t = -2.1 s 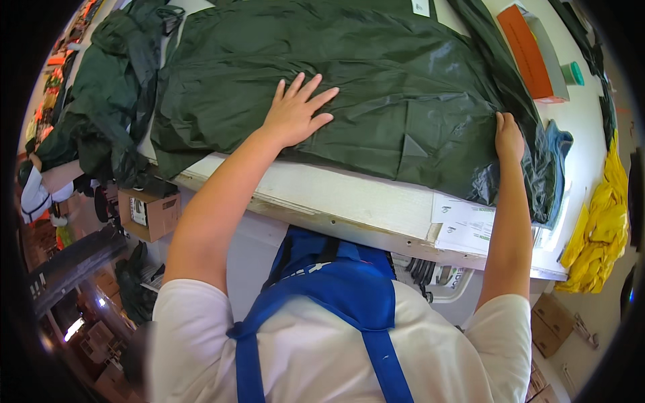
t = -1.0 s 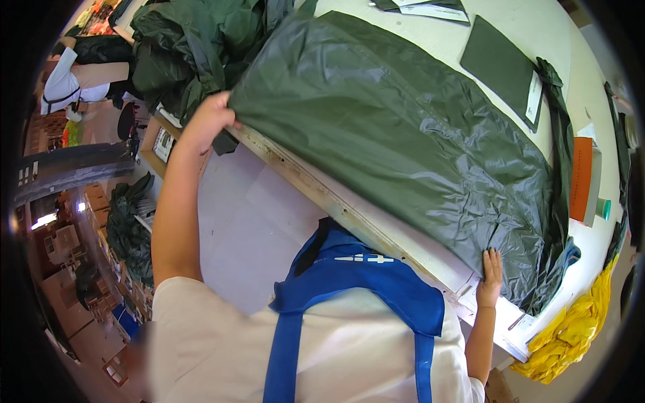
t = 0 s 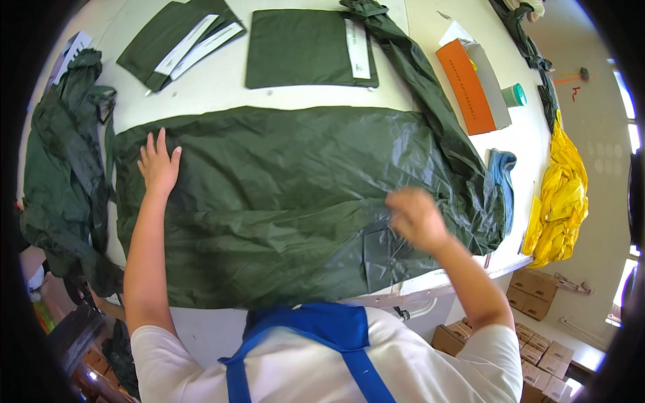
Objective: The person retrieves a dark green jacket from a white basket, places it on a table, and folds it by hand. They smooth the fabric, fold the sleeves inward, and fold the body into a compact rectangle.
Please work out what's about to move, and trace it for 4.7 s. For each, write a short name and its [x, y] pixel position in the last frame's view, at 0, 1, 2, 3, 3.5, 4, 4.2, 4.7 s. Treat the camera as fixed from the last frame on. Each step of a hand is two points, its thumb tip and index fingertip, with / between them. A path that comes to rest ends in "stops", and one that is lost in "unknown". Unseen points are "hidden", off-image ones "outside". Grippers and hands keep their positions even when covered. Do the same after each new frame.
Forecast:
dark green jacket: [307, 196] [370, 199] [367, 192] [305, 213] [323, 219] [338, 220] [328, 213] [301, 198]
left hand: [182, 147]/[170, 125] [281, 149]/[315, 125] [407, 112]/[402, 99] [355, 221]/[358, 196] [397, 265]/[402, 227] [317, 193]/[325, 182] [264, 173]/[275, 142] [268, 175]/[259, 170]
right hand: [394, 227]/[392, 202] [444, 176]/[448, 166] [471, 198]/[467, 193] [415, 193]/[400, 178] [440, 213]/[411, 194] [397, 225]/[408, 224] [394, 175]/[408, 148] [436, 122]/[433, 114]

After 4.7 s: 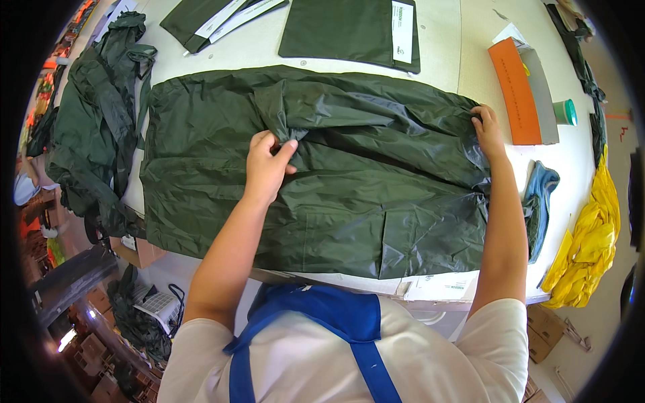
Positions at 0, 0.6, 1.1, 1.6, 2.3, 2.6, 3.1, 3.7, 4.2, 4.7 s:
dark green jacket: [322, 171] [322, 169] [326, 168] [335, 223] [394, 223] [384, 222] [343, 223] [329, 224] [333, 221] [346, 223]
left hand: [288, 139]/[281, 134] [258, 81]/[254, 84] [264, 80]/[266, 69] [262, 274]/[264, 260] [291, 256]/[292, 224] [289, 259]/[289, 225] [295, 263]/[296, 230] [297, 263]/[300, 234] [399, 184]/[398, 172] [376, 173]/[377, 171]
right hand: [477, 117]/[475, 109] [472, 100]/[475, 100] [482, 112]/[481, 100] [466, 268]/[466, 268] [525, 211]/[526, 206] [523, 212]/[523, 206] [406, 231]/[416, 213] [418, 196]/[426, 187] [374, 225]/[377, 199] [407, 176]/[419, 177]

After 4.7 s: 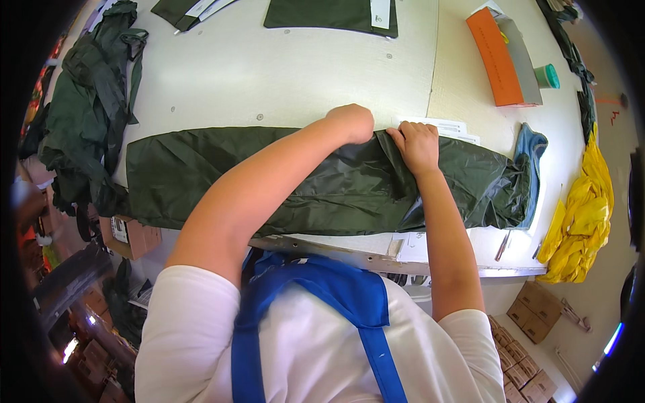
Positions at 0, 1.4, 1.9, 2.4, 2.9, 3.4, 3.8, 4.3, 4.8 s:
dark green jacket: [333, 181] [286, 184] [292, 183] [305, 187] [426, 176] [459, 186] [450, 187] stops
left hand: [360, 130]/[361, 130] [199, 213]/[208, 205] [252, 235]/[252, 219] [246, 224]/[245, 208] [406, 256]/[424, 223] [395, 226]/[413, 204] [361, 203]/[350, 179] [355, 203]/[346, 180] [358, 194]/[353, 169]
right hand: [390, 131]/[402, 133] [333, 227]/[356, 184] [334, 222]/[354, 181] [319, 240]/[349, 191] [319, 223]/[330, 194] [341, 216]/[339, 190] [405, 247]/[397, 236] [515, 213]/[510, 208] [520, 211]/[519, 205]

